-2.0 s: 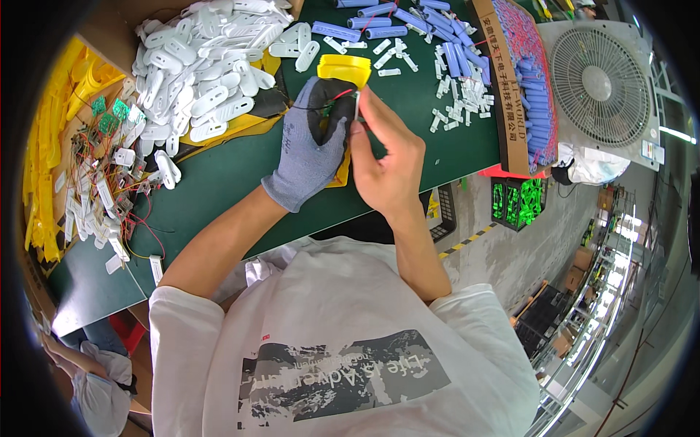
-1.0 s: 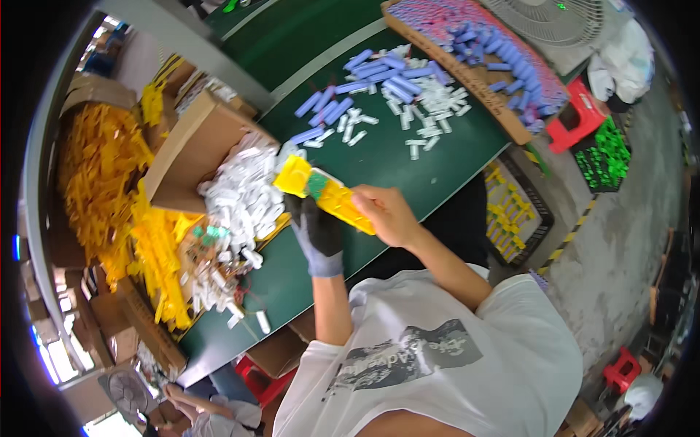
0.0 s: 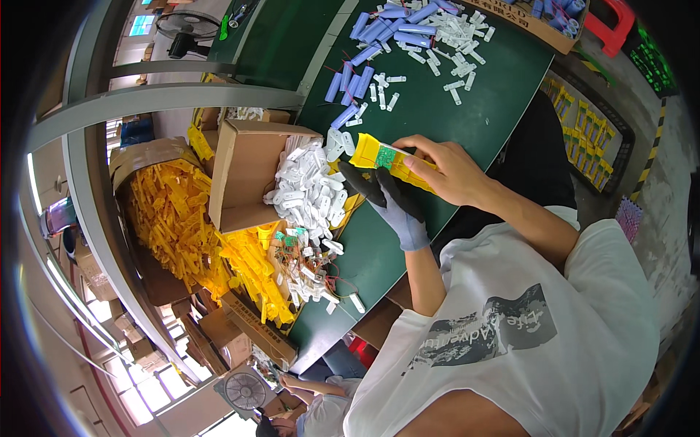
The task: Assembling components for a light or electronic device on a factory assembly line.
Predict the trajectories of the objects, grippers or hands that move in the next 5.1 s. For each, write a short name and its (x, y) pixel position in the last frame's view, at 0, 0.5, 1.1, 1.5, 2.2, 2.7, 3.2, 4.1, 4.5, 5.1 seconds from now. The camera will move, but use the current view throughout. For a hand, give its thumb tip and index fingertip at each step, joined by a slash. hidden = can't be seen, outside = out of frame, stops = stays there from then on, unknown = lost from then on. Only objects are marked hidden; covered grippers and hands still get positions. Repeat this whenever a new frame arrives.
yellow flashlight housing with circuit board: (398, 166) (402, 165) (409, 163) (410, 164) (406, 166) (403, 166) (384, 174) (393, 186) (405, 175) (418, 173)
left hand: (379, 173)/(362, 153) (391, 158)/(381, 146) (400, 155)/(390, 143) (406, 153)/(398, 143) (409, 150)/(397, 139) (406, 159)/(395, 141) (362, 168)/(340, 150) (369, 189)/(340, 165) (340, 257)/(316, 248) (410, 183)/(409, 172)
right hand: (411, 159)/(401, 149) (414, 158)/(403, 142) (415, 152)/(406, 136) (418, 151)/(406, 134) (419, 152)/(406, 136) (420, 166)/(406, 139) (411, 217)/(404, 151) (428, 215)/(411, 164) (434, 185)/(424, 156) (444, 178)/(434, 155)

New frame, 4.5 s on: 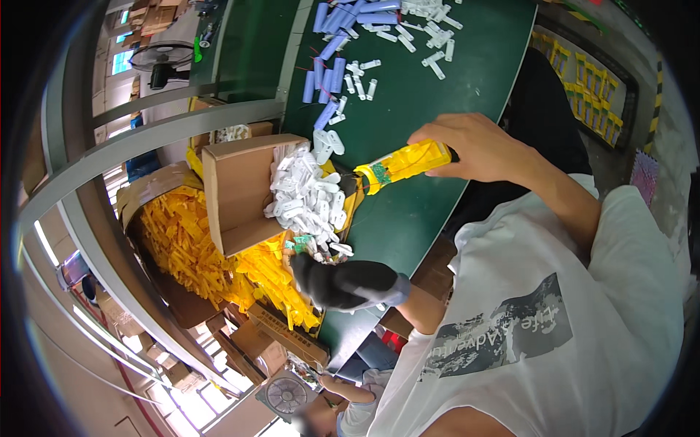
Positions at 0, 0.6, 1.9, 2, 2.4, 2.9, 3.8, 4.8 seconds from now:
yellow flashlight housing with circuit board: (402, 164) (417, 160) (414, 153) (416, 146) (412, 150) (408, 157) stops
blue cylindrical battery with wires: (338, 75) (338, 75) (335, 81) (325, 62) (423, 133) (422, 145) stops
left hand: (340, 267)/(314, 261) (410, 172)/(407, 160) (419, 159)/(406, 154) (419, 154)/(403, 147) (413, 160)/(393, 145) (408, 171)/(394, 163) (414, 167)/(397, 150) (413, 165)/(397, 149)
right hand: (436, 170)/(420, 140) (447, 161)/(431, 138) (343, 77)/(329, 71) (335, 57)/(322, 47) (441, 133)/(431, 121) (439, 140)/(421, 137) (461, 54)/(451, 39) (455, 74)/(455, 67)

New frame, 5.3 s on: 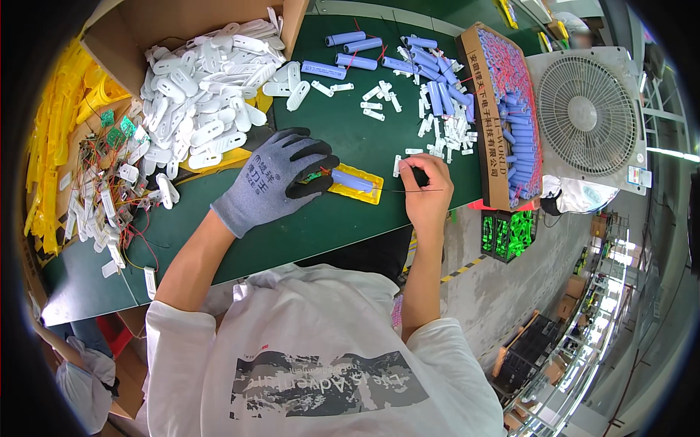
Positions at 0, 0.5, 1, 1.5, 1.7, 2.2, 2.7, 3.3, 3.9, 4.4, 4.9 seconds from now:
yellow flashlight housing with circuit board: (330, 178) (330, 177) (331, 176) (330, 183) (334, 180) (338, 178) (429, 24) outside outside stops
blue cylindrical battery with wires: (352, 181) (352, 181) (353, 179) (351, 185) (356, 182) (356, 182) (448, 40) outside outside stops
small white plastic clip: (397, 166) (390, 174) (371, 194) (363, 206) (366, 201) (381, 203) (484, 50) hidden hidden hidden hidden
left hand: (324, 184)/(331, 163) (325, 184)/(332, 162) (326, 182)/(330, 162) (325, 188)/(329, 164) (327, 187)/(332, 165) (326, 184)/(332, 164) (320, 178)/(313, 102) (337, 204)/(345, 150) (341, 199)/(347, 153) unknown
right hand: (404, 164)/(409, 161) (400, 165)/(405, 161) (387, 184)/(391, 180) (384, 194)/(383, 185) (381, 190)/(382, 178) (371, 205)/(374, 171) (452, 66)/(465, 45) outside outside outside (379, 187)/(381, 184)

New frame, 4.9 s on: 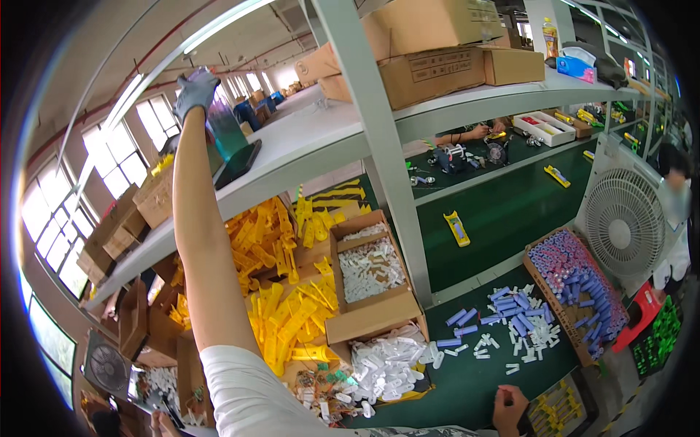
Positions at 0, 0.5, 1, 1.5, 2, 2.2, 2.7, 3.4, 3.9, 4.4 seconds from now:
teal and purple water bottle: (220, 118) (180, 77) (376, 346) (450, 407) (410, 384) (468, 387) (532, 403) (587, 350) (567, 365) (556, 393)
left hand: (218, 77)/(177, 75) (165, 31)/(128, 39) (430, 405)/(376, 382) (475, 433)/(467, 409) (432, 407)/(432, 380) (448, 411)/(446, 386) outside/(479, 418) (470, 423)/(472, 408) (457, 412)/(461, 398) outside/(495, 413)
right hand: (502, 391)/(503, 389) (495, 377)/(496, 375) (399, 418)/(420, 402) (442, 433)/(490, 403) (429, 427)/(480, 391) (484, 431)/(556, 422) unknown

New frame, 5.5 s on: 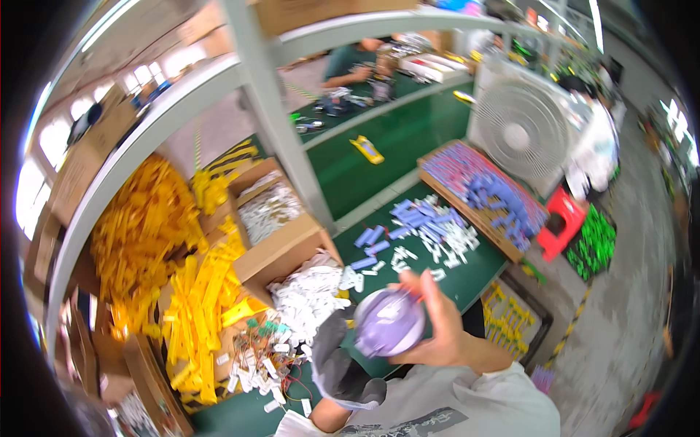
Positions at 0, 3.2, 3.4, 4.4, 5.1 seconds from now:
white LED module with wired circuit board: (306, 406) (313, 402) (290, 410) (433, 324) (387, 356)
yellow flashlight housing shell: hidden (244, 328) (244, 328) (242, 309) (372, 344)
left hand: (379, 370)/(351, 341) (319, 404)/(303, 402) (294, 411)/(280, 412) (245, 315)/(235, 293) (344, 360)/(322, 337)
right hand: (385, 346)/(417, 267) (373, 373)/(362, 379) (362, 379)/(352, 377) (437, 328)/(432, 334) (405, 349)/(406, 356)

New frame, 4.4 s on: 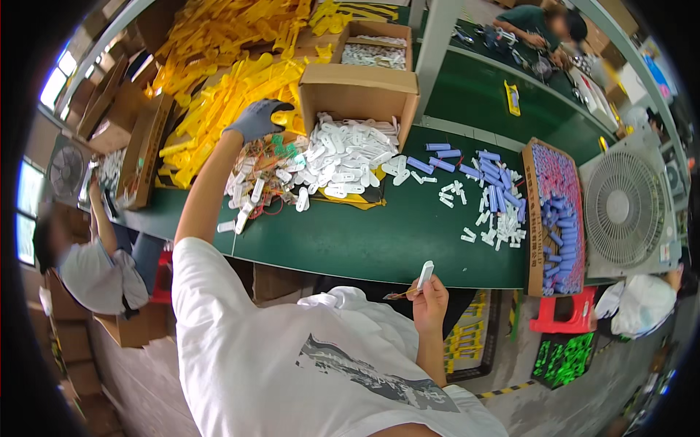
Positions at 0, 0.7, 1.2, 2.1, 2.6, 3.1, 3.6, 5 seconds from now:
white LED module with wired circuit board: (424, 275) (379, 264) (409, 265) (452, 245) (438, 232) (433, 218) (423, 194) (429, 192)
yellow flashlight housing shell: (280, 118) (372, 235) (424, 258) (452, 207) (429, 170) (426, 155) (413, 139) (425, 180)
left hand: (278, 129)/(285, 105) (332, 229)/(331, 191) (394, 253)/(403, 215) (416, 203)/(420, 170) (423, 158)/(427, 141) (396, 136)/(409, 120) (373, 111)/(391, 104) (415, 199)/(432, 166)
right hand: (427, 281)/(418, 281) (388, 271)/(382, 278) (409, 269)/(407, 272) (464, 238)/(444, 217) (452, 228)/(446, 201) (483, 257)/(486, 226) (414, 259)/(428, 237) (430, 156)/(428, 198)

